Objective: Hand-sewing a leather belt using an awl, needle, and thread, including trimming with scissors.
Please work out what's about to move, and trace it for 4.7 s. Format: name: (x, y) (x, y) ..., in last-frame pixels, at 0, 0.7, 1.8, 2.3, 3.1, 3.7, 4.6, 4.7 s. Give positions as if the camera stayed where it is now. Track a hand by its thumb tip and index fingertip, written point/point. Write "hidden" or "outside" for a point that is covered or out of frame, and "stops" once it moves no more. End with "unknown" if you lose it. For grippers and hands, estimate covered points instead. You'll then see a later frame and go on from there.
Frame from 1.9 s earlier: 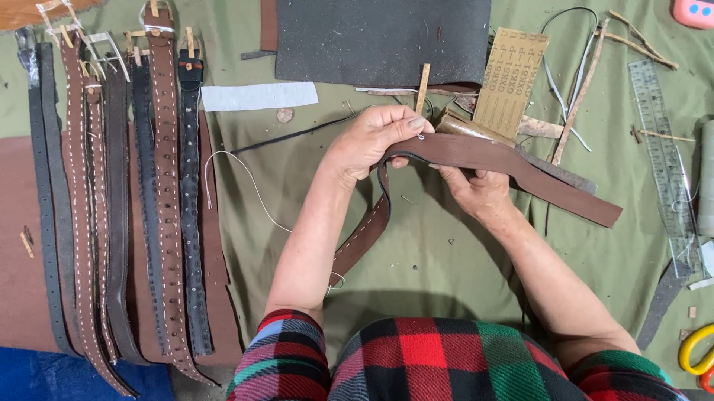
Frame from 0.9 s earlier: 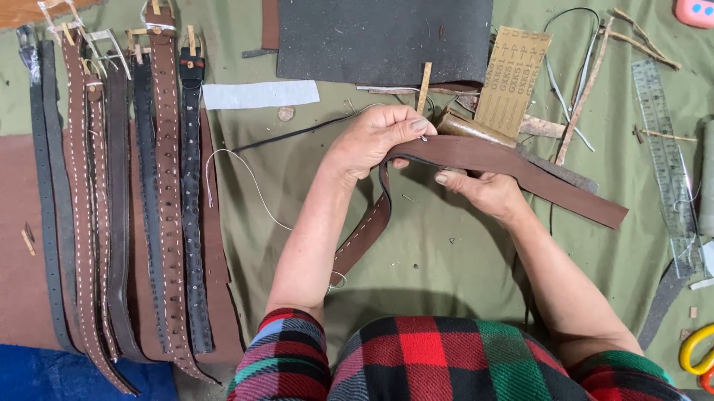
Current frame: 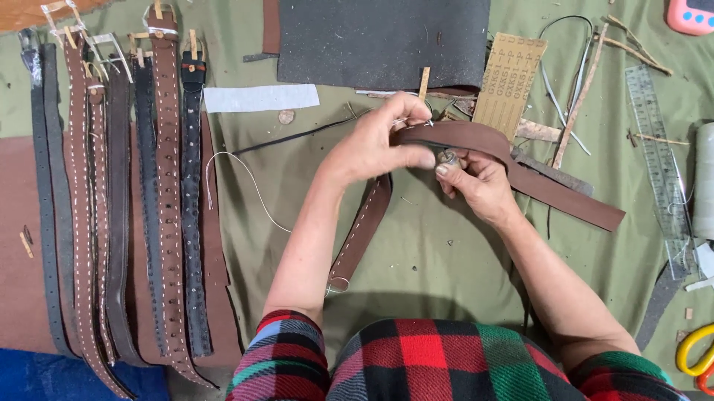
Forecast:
brown leather belt with black backing: (433, 133) (437, 114) (432, 101) (434, 98) (432, 98) (431, 98) (392, 75) (393, 75)
white sewing thread: (430, 124) hidden hidden (419, 126) (421, 127) (420, 127) (410, 124) (411, 125)
left hand: (433, 154)/(430, 111) (434, 116)/(438, 107) (420, 124)/(438, 108) (416, 124)/(434, 107) (422, 122)/(435, 109) (419, 122)/(430, 105) (385, 102)/(379, 60) (388, 102)/(377, 59)
right hand: (438, 169)/(439, 165) (438, 165)/(449, 153) (455, 153)/(436, 164) (451, 153)/(438, 165) (447, 156)/(437, 165) (448, 153)/(437, 164) (443, 171)/(441, 173) (442, 171)/(441, 172)

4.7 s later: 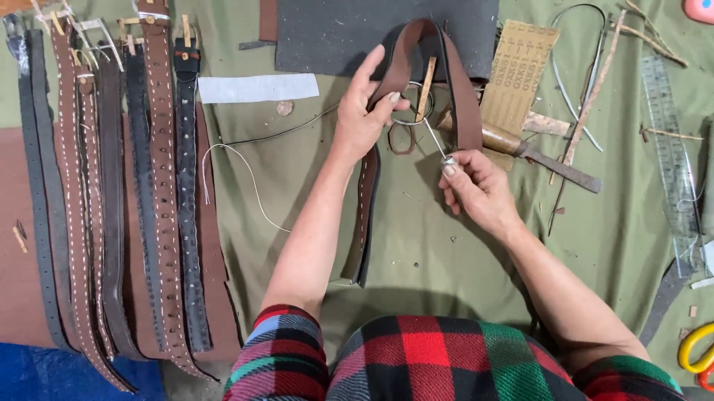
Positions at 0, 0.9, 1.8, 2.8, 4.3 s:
brown leather belt with black backing: (397, 67) (473, 219) (462, 257) (419, 232) (453, 274)
wooden-handled awl: (448, 162) (525, 171) (538, 205) (472, 280) hidden
white sewing thread: (415, 119) (446, 218) (442, 244) hidden (437, 276)
left hand: (392, 95)/(380, 49) (439, 226)/(467, 227) (443, 257)/(450, 238) (413, 239)/(423, 239) (438, 276)/(449, 272)
right hand: (447, 168)/(446, 169) (515, 170)/(506, 176) (521, 209)/(517, 200) (474, 289)/(461, 266) (448, 260)/(444, 240)

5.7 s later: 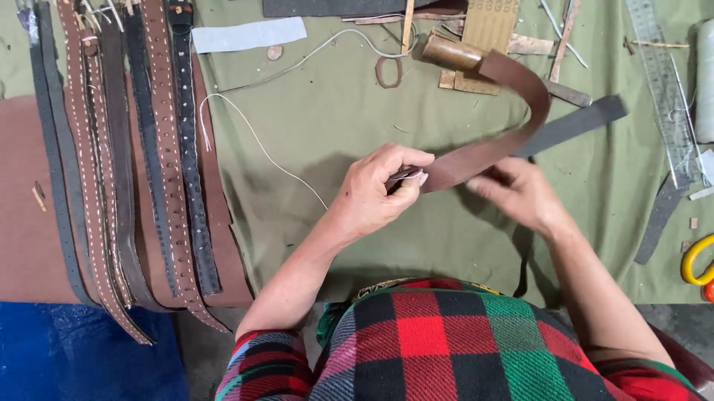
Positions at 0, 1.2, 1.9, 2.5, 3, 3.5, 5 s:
brown leather belt with black backing: (437, 174) (447, 188) (448, 186) (450, 186) (451, 183) (442, 172) (446, 175)
white sewing thread: (413, 174) hidden hidden hidden hidden hidden (422, 157)
left hand: (415, 175)/(429, 161) (434, 171)/(440, 189) (441, 166)/(439, 189) (439, 165)/(440, 186) (442, 164)/(444, 179) (423, 156)/(433, 167) (427, 168)/(428, 166)
right hand: (479, 181)/(483, 178) (458, 155)/(436, 147) (455, 156)/(430, 149) (457, 153)/(433, 149) (459, 149)/(439, 145) (454, 183)/(445, 209) (464, 199)/(446, 197)

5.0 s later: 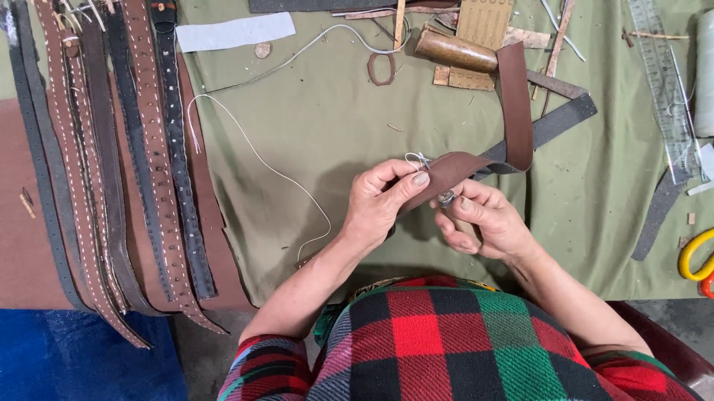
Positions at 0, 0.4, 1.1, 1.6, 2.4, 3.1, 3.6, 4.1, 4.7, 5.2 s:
brown leather belt with black backing: (441, 176) (441, 180) (440, 182) (441, 184) (434, 193) (423, 208) (425, 205) (431, 190) (431, 192) (431, 217)
wooden-handled awl: (446, 199) (450, 206) (450, 205) (454, 210) (446, 212) (441, 224) (444, 222) (448, 211) (450, 213) (451, 233)
white sewing thread: (416, 158) (418, 161) (421, 160) (425, 161) (420, 155) (408, 188) (410, 183) (415, 169) (422, 175) (420, 197)
left hand: (421, 169)/(422, 167) (422, 176)/(424, 174) (420, 176)/(420, 174) (422, 176)/(422, 175) (420, 172)/(422, 168) (413, 174)/(415, 171) (411, 171)/(411, 173) (408, 173)/(409, 170) (418, 178)/(419, 180) (433, 181)/(431, 184)
right hand: (460, 200)/(442, 198) (466, 203)/(443, 205) (461, 212)/(444, 199) (468, 209)/(444, 209) (461, 213)/(437, 209) (452, 215)/(442, 244) (456, 214)/(442, 238) (462, 203)/(439, 221) (464, 208)/(445, 226) (464, 227)/(449, 249)

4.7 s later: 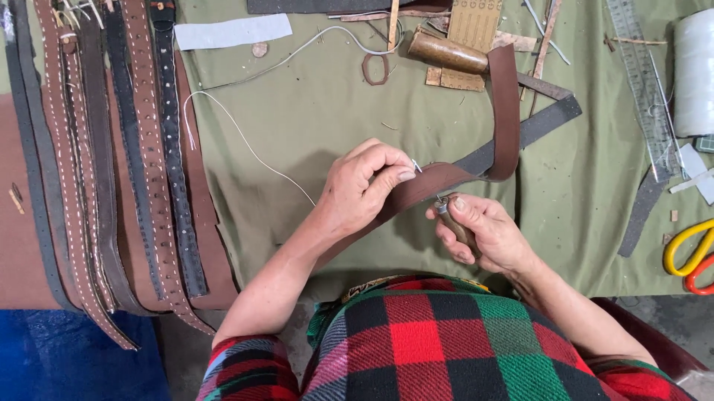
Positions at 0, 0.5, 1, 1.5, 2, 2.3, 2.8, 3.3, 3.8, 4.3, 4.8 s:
brown leather belt with black backing: (424, 184) (423, 208) (428, 184) (427, 179) (423, 181) (424, 178) (423, 169) (415, 149) (415, 145) (413, 143) (409, 144)
wooden-handled awl: (442, 206) (444, 225) (444, 204) (445, 202) (439, 202) (439, 198) (439, 192) (434, 185) (437, 184) (437, 190) (441, 191)
white sewing thread: (415, 165) (413, 187) (415, 165) (415, 159) (413, 163) (413, 160) (414, 152) (406, 143) (405, 141) hidden hidden
left hand: (411, 168)/(412, 170) (425, 171)/(424, 174) (408, 168)/(407, 164) (404, 159)/(405, 149) (400, 166)/(411, 158) (399, 166)/(412, 159) (421, 186)/(411, 153) (407, 157)/(403, 149) (405, 149)/(401, 145) (403, 148)/(399, 145) (406, 146)/(402, 137)
right hand: (455, 201)/(437, 219) (456, 219)/(441, 241) (460, 203)/(435, 210) (460, 201)/(438, 207) (453, 202)/(434, 211) (452, 200)/(433, 208) (449, 193)/(434, 203) (432, 192)/(425, 194) (433, 196)/(433, 179) (447, 189)/(429, 201) (447, 197)/(435, 192)

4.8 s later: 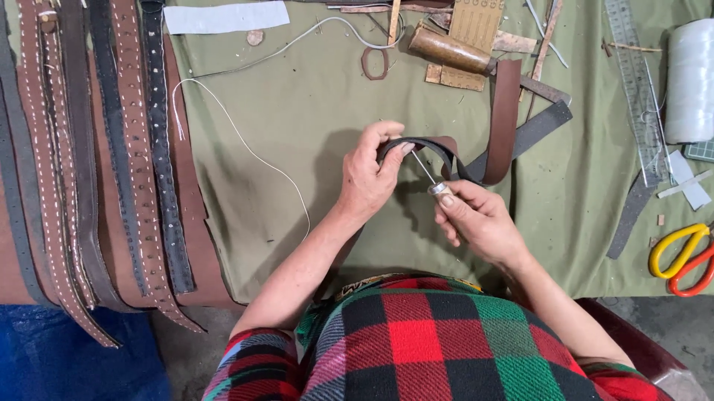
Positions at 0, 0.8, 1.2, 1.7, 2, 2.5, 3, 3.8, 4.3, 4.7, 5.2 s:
brown leather belt with black backing: (408, 140) (419, 126) (379, 92) (401, 107) (400, 115) (400, 125) (417, 157) (424, 167) (429, 185) (432, 188) (423, 185)
wooden-handled awl: (438, 189) (439, 182) (442, 195) (442, 184) (439, 183) (439, 181) (436, 189) (438, 196) (448, 209) stops
white sewing thread: hidden hidden hidden (395, 146) (399, 144) (405, 140) (411, 137) (414, 148) (425, 168) (425, 172) (414, 165)
left hand: (406, 142)/(402, 133) (400, 153)/(420, 133) (371, 127)/(382, 102) (398, 142)/(403, 112) (400, 144)/(405, 118) (392, 146)/(387, 106) (398, 154)/(407, 142) (411, 164)/(415, 159) (425, 212)/(416, 149) (416, 183)/(419, 166) (400, 163)/(409, 162)
right hand: (445, 196)/(432, 190) (434, 199)/(437, 174) (446, 207)/(437, 189) (441, 198)/(432, 177) (437, 196)/(429, 176) (434, 197)/(436, 174) (444, 199)/(425, 184) (449, 204)/(426, 191) (454, 219)/(437, 196) (454, 222)/(437, 198) (447, 220)/(436, 199)

